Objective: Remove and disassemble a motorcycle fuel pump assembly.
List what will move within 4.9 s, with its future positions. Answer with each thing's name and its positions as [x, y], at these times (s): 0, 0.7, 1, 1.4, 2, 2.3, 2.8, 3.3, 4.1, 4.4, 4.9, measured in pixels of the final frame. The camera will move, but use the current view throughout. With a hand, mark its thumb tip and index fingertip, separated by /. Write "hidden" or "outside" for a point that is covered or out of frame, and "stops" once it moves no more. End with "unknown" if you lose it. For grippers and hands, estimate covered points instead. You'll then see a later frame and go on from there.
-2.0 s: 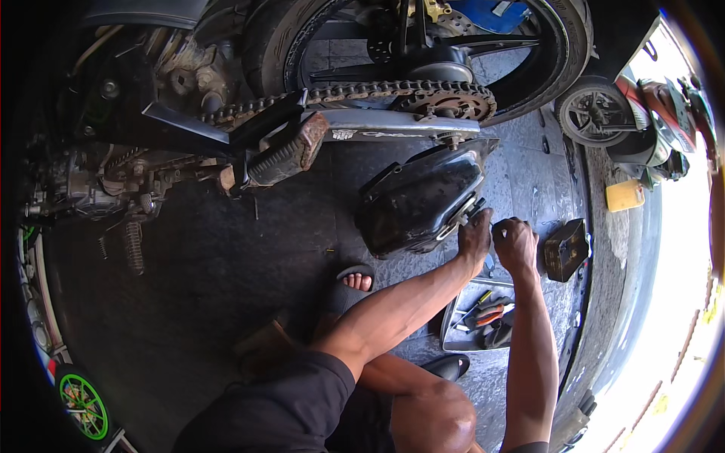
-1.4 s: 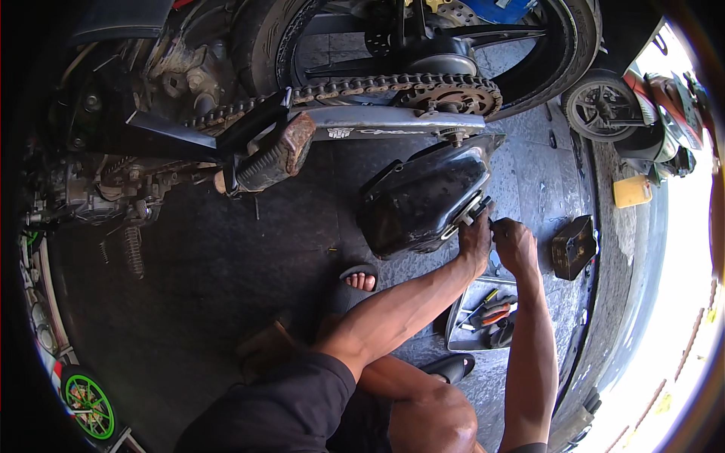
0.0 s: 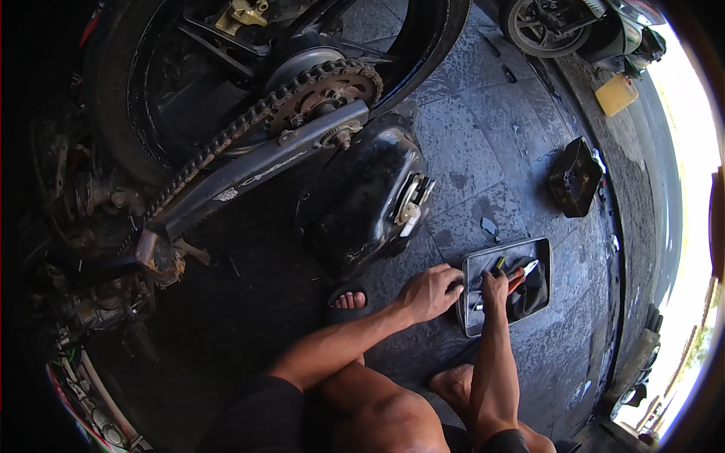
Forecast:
orange fuel pump assembly with white cap: [415, 204] [399, 204] stops
metal retaining ring plate: [407, 198] [393, 199] [406, 202] [413, 203] [416, 207] [416, 207] [417, 205] [413, 205] [418, 210] [418, 207] [422, 197]
silver T-handle socket wrench: [471, 290] hidden hidden hidden hidden hidden hidden [466, 272] stops
left hand: [448, 286]/[448, 274] [361, 234]/[365, 227] unknown
right hand: [471, 268]/[482, 264] [403, 187]/[406, 190] [421, 190]/[414, 191] [427, 194]/[419, 190] [433, 195]/[421, 188] [433, 196]/[420, 190] [432, 195]/[418, 191] [429, 189]/[413, 187] [426, 206]/[413, 191] [428, 200]/[414, 190] [411, 200]/[418, 192]

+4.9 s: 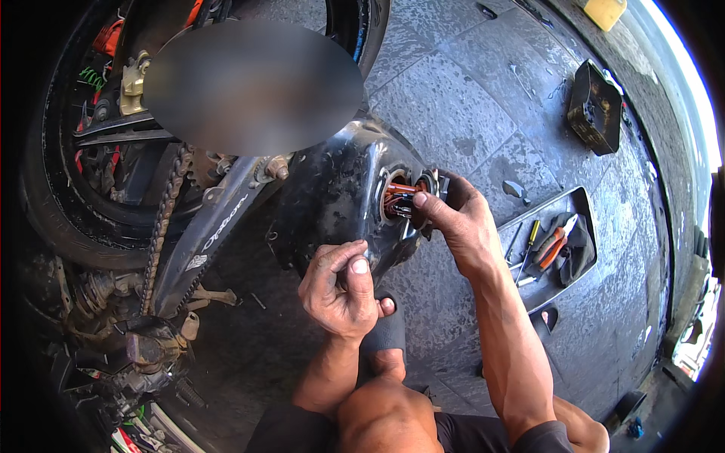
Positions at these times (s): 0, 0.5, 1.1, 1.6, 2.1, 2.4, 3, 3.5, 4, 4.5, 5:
metal retaining ring plate: [431, 190] [429, 184] [449, 194] [444, 194] [565, 224] [565, 203] stops
right hand: [421, 193]/[435, 175] [422, 193]/[446, 166] [425, 221]/[421, 156] [455, 206]/[443, 156] [567, 217]/[573, 210] [455, 225]/[473, 188] [409, 214]/[428, 178] [433, 186]/[436, 196] [400, 235]/[421, 187] [408, 220]/[420, 193] [401, 241]/[432, 219]

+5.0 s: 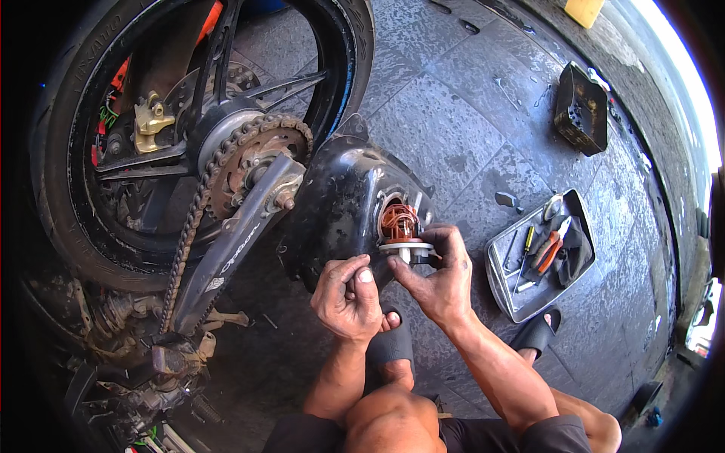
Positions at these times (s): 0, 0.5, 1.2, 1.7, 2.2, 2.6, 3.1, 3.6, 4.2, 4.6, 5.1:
orange fuel pump assembly with white cap: [402, 232] [405, 234] [408, 239] [406, 236] [407, 232] [410, 233] [402, 222] [406, 226] [430, 233] [443, 212] [470, 227]
left hand: [361, 267]/[361, 257] [347, 268]/[351, 258] [291, 253]/[294, 255] [290, 252]/[294, 253] [288, 251]/[293, 251] [287, 251]/[293, 252] [288, 251]/[293, 252] [291, 248]/[295, 250] [288, 247]/[295, 254] [288, 246]/[293, 249] [289, 251]/[287, 243]
right hand: [397, 258]/[424, 235] [397, 265]/[424, 240] [394, 277]/[421, 258] [401, 277]/[421, 249] [417, 263]/[424, 249] [407, 273]/[428, 242] [396, 244]/[408, 208] [404, 247]/[418, 217] [436, 251]/[454, 228] [462, 224]/[465, 201] [482, 215]/[466, 209]

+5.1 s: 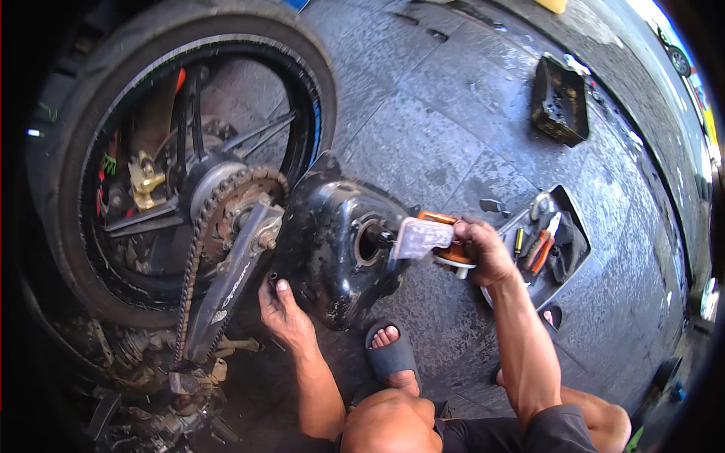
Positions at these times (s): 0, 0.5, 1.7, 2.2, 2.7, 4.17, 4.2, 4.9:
orange fuel pump assembly with white cap: [442, 242] [457, 300] [506, 424] [490, 430] [490, 435] [476, 440] [475, 441] [485, 451]
left hand: [280, 282]/[279, 275] [274, 290]/[259, 274] [478, 424]/[485, 398] [468, 443]/[460, 396] outside/[461, 399] [439, 421]/[490, 400] [438, 422]/[490, 401] outside/[503, 419]
right hand: [456, 228]/[442, 223] [491, 279]/[458, 276] [531, 419]/[515, 371] [524, 416]/[493, 378] [521, 422]/[492, 387] [487, 450]/[493, 440] [487, 450]/[493, 442] outside/[503, 447]

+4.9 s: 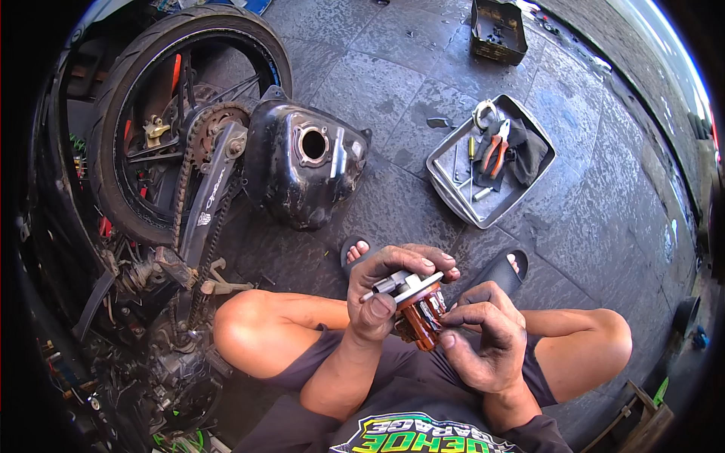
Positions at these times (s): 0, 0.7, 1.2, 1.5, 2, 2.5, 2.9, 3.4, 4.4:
orange fuel pump assembly with white cap: [417, 308] [419, 317] [417, 328] [419, 325] [412, 317] [419, 289] [421, 275] [422, 263] [437, 265]
left hand: [377, 301]/[430, 265] [364, 319]/[437, 281] [324, 315]/[427, 295] [321, 340]/[435, 279] [339, 340]/[419, 279] [348, 300]/[418, 258] [377, 289]/[418, 243] [393, 269]/[418, 240] [430, 240]/[425, 236]
right hand: [442, 333]/[448, 315] [442, 339]/[448, 328] [425, 367]/[434, 349] [424, 366]/[433, 350] [417, 362]/[429, 341] [424, 337]/[436, 312] [429, 321]/[440, 299] [432, 304]/[441, 286] [461, 264]/[459, 267]

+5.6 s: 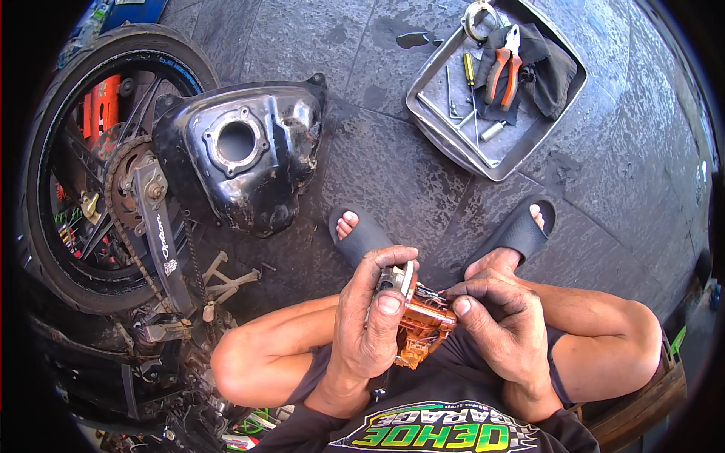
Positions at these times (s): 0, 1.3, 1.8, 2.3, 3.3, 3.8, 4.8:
orange fuel pump assembly with white cap: [417, 315] [412, 320] [417, 324] [413, 331] [406, 331] [411, 332] [397, 314]
left hand: [388, 293]/[408, 254] [403, 298]/[409, 261] [405, 305]/[419, 265] [392, 310]/[416, 270] [364, 302]/[412, 266] [368, 302]/[419, 270] [331, 281]/[392, 246]
right hand: [456, 304]/[449, 296] [448, 305]/[449, 306] [440, 315]/[453, 317] [446, 321]/[452, 325] [447, 328]/[441, 318] [447, 331]/[448, 327] [456, 308]/[449, 293]

